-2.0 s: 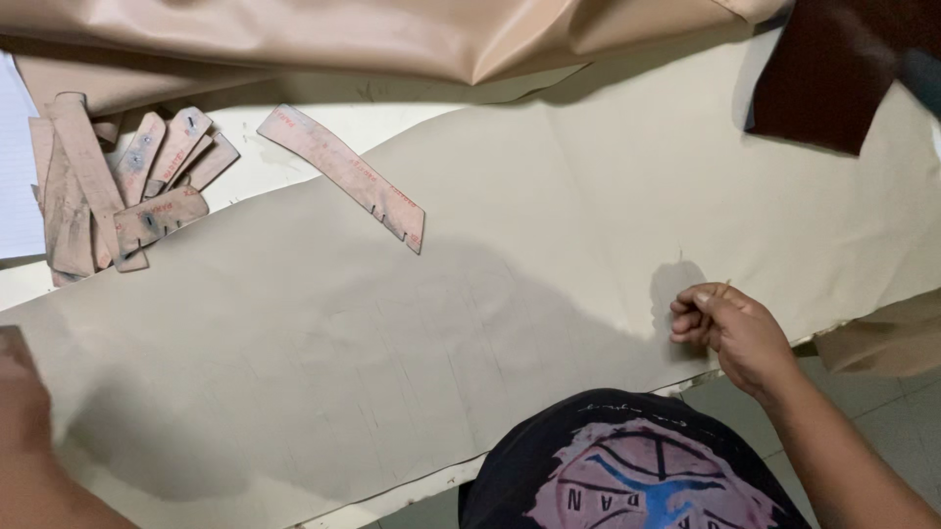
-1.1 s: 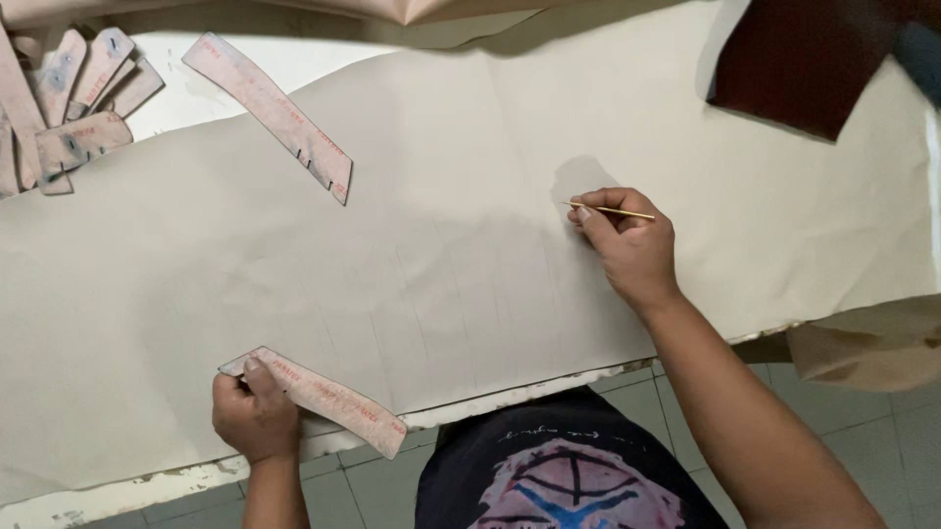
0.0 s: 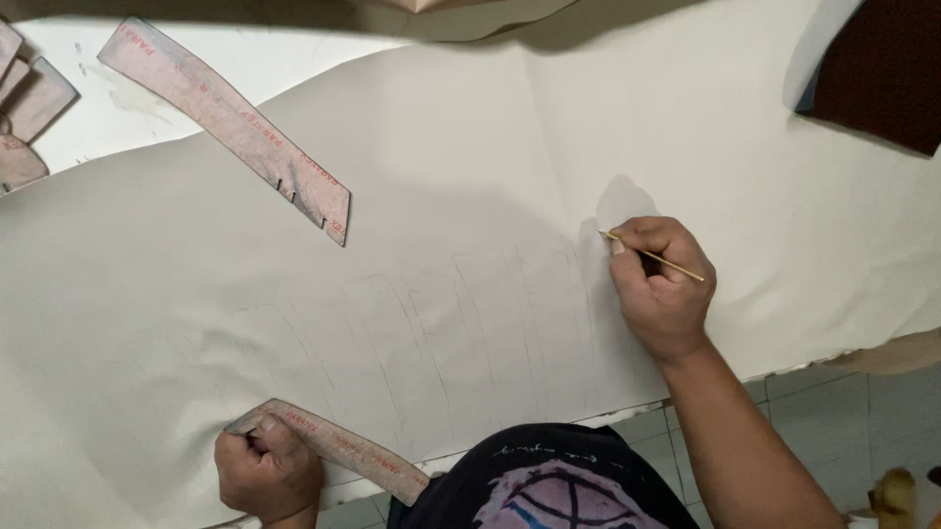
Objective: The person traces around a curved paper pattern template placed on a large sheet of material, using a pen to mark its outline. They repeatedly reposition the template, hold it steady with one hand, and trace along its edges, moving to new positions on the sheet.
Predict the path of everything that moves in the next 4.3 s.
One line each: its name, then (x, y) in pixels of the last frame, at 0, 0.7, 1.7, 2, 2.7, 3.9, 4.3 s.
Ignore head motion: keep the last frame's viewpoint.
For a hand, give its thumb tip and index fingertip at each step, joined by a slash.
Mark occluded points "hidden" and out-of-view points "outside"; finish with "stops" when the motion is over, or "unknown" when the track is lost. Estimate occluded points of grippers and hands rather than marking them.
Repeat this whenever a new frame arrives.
curved pink paper pattern template: (341, 445) (334, 438) (331, 434) (328, 432) (326, 432) (341, 442) (341, 445)
thin gold pen: (653, 256) (632, 426) (677, 405) (737, 402) (707, 422) (578, 314) (538, 280)
left hand: (270, 414)/(267, 441) (263, 412)/(258, 433) (261, 406)/(258, 429) (261, 406)/(257, 432) (258, 407)/(256, 422) (276, 411)/(270, 435) (278, 411)/(275, 442)
right hand: (619, 245)/(626, 243) (593, 416)/(604, 415) (633, 384)/(649, 388) (695, 379)/(710, 380) (673, 405)/(684, 406) (554, 307)/(542, 300) (506, 271)/(499, 261)

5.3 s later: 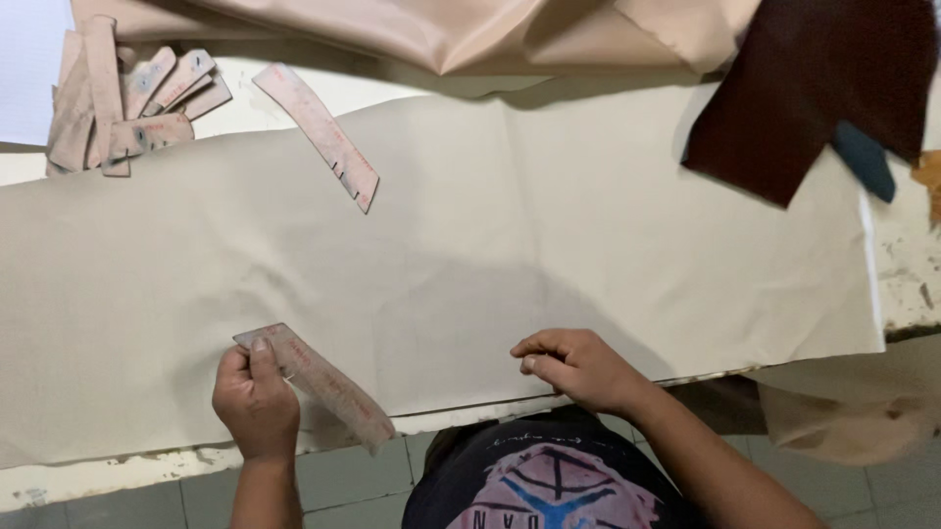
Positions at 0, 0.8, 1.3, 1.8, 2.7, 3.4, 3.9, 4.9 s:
curved pink paper pattern template: (321, 382) (648, 275) (625, 286) (626, 289) (629, 290) (629, 290) (621, 255) (630, 276)
thin gold pen: (526, 361) (613, 339) (661, 326) (658, 327) hidden hidden hidden (620, 223)
left hand: (262, 343)/(277, 354) (628, 348)/(635, 308) (595, 330)/(613, 307) (597, 331)/(616, 311) (621, 380)/(619, 336) (623, 375)/(621, 330) (644, 361)/(625, 320) (644, 342)/(646, 322)
right hand: (533, 354)/(518, 350) (669, 321)/(659, 308) (641, 339)/(652, 319) (640, 343)/(650, 320) (651, 369)/(648, 312) (650, 369)/(645, 317) (636, 304)/(633, 296) (617, 231)/(617, 228)

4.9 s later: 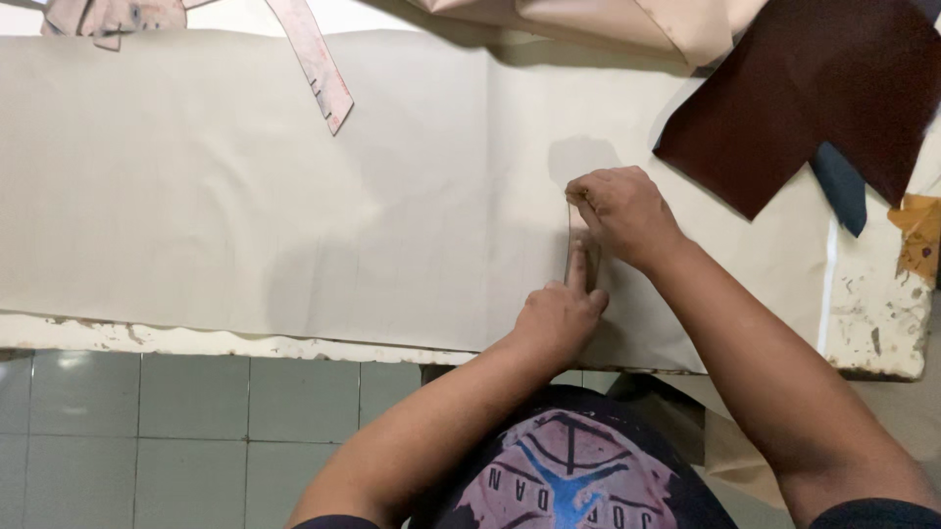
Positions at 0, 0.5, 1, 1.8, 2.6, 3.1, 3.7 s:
thin gold pen: (576, 195) (582, 172) (612, 174) (607, 336) (585, 369) (581, 359) (595, 325)
left hand: (581, 321)/(589, 304) (572, 307)/(583, 250) (571, 305)/(582, 263) (565, 306)/(589, 265) (564, 316)/(592, 274) (563, 288)/(590, 277) (567, 282)/(588, 277)
right hand: (571, 202)/(574, 200) (573, 176)/(573, 172) (605, 179)/(605, 175) (605, 331)/(606, 322) (583, 378)/(581, 367) (580, 358)/(579, 348) (585, 330)/(588, 323)

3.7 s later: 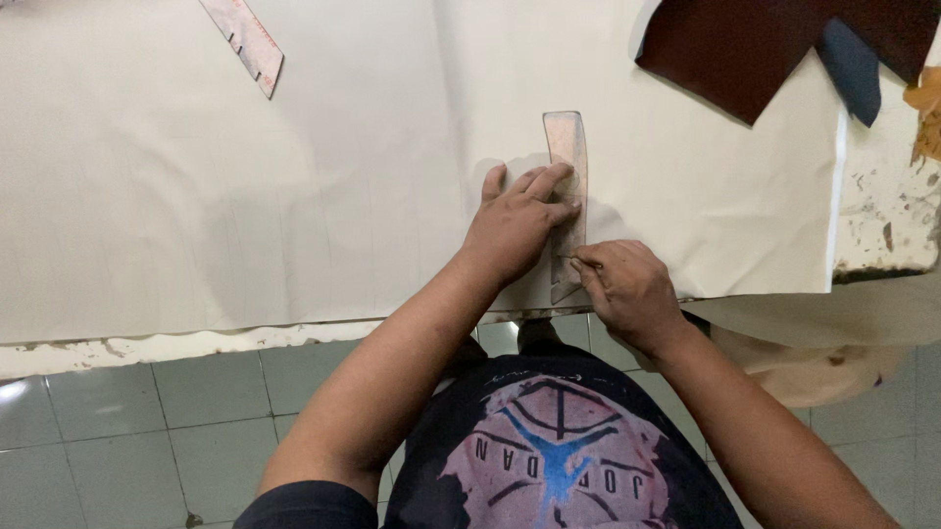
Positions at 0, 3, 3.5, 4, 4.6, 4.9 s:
curved pink paper pattern template: (569, 203) (584, 222) (570, 201) (566, 199) (540, 206) (539, 218)
thin gold pen: (585, 263) (925, 86) outside hidden hidden hidden
dark brown leather piece: (757, 41) (757, 41) outside outside stops
right hand: (576, 270)/(578, 263) (836, 162)/(940, 65) outside outside (576, 227)/(567, 218) (584, 255)/(573, 245)

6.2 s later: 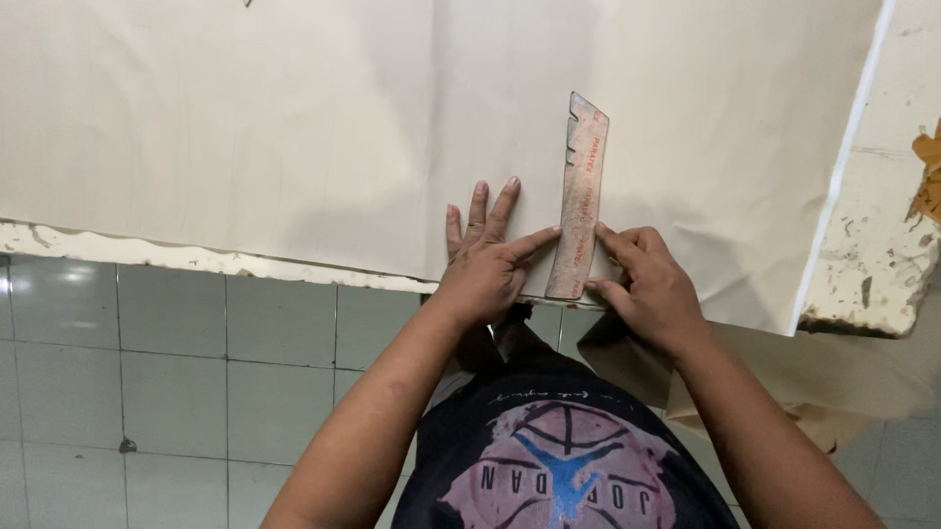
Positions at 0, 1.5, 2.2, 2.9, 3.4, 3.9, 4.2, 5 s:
thin gold pen: hidden hidden hidden hidden (610, 240) (553, 280) (553, 283) (593, 185)
left hand: (524, 262)/(559, 233) (543, 290)/(555, 259) (521, 248)/(527, 219) (543, 297)/(564, 235) (596, 315)/(585, 275) (608, 355)/(616, 341) (605, 354)/(616, 337) (604, 278)/(600, 253)
right hand: (594, 285)/(598, 226) (585, 291)/(601, 235) (586, 292)/(601, 235) (586, 291)/(600, 236) (620, 230)/(609, 216) (549, 290)/(553, 284) (551, 301)/(550, 290) (583, 190)/(589, 182)

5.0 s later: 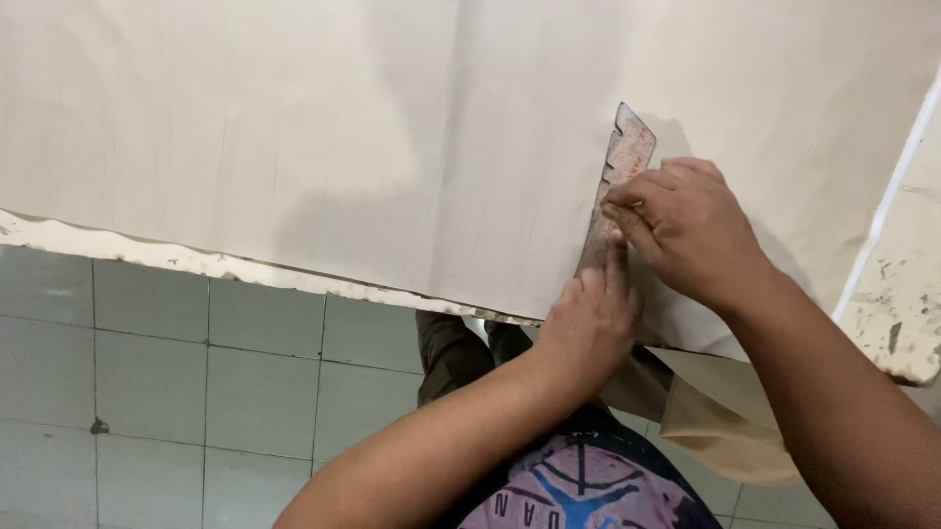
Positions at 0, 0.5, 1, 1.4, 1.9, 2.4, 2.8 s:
curved pink paper pattern template: (610, 206) (612, 203) (612, 201) (615, 197) (618, 185) (620, 188) (621, 194)
thin gold pen: (620, 206) (646, 182) (644, 164) (647, 119) (651, 102) (679, 118) (685, 143)
left hand: (622, 305)/(619, 277) (614, 287)/(622, 232) (614, 289)/(622, 238) (609, 289)/(619, 235) (592, 284)/(626, 211) (599, 263)/(624, 192) (590, 266)/(622, 195)
right hand: (610, 211)/(616, 202) (630, 189)/(636, 181) (628, 166)/(638, 162) (629, 124)/(640, 124) (635, 108)/(640, 106) (664, 121)/(668, 119) (678, 151)/(681, 150)

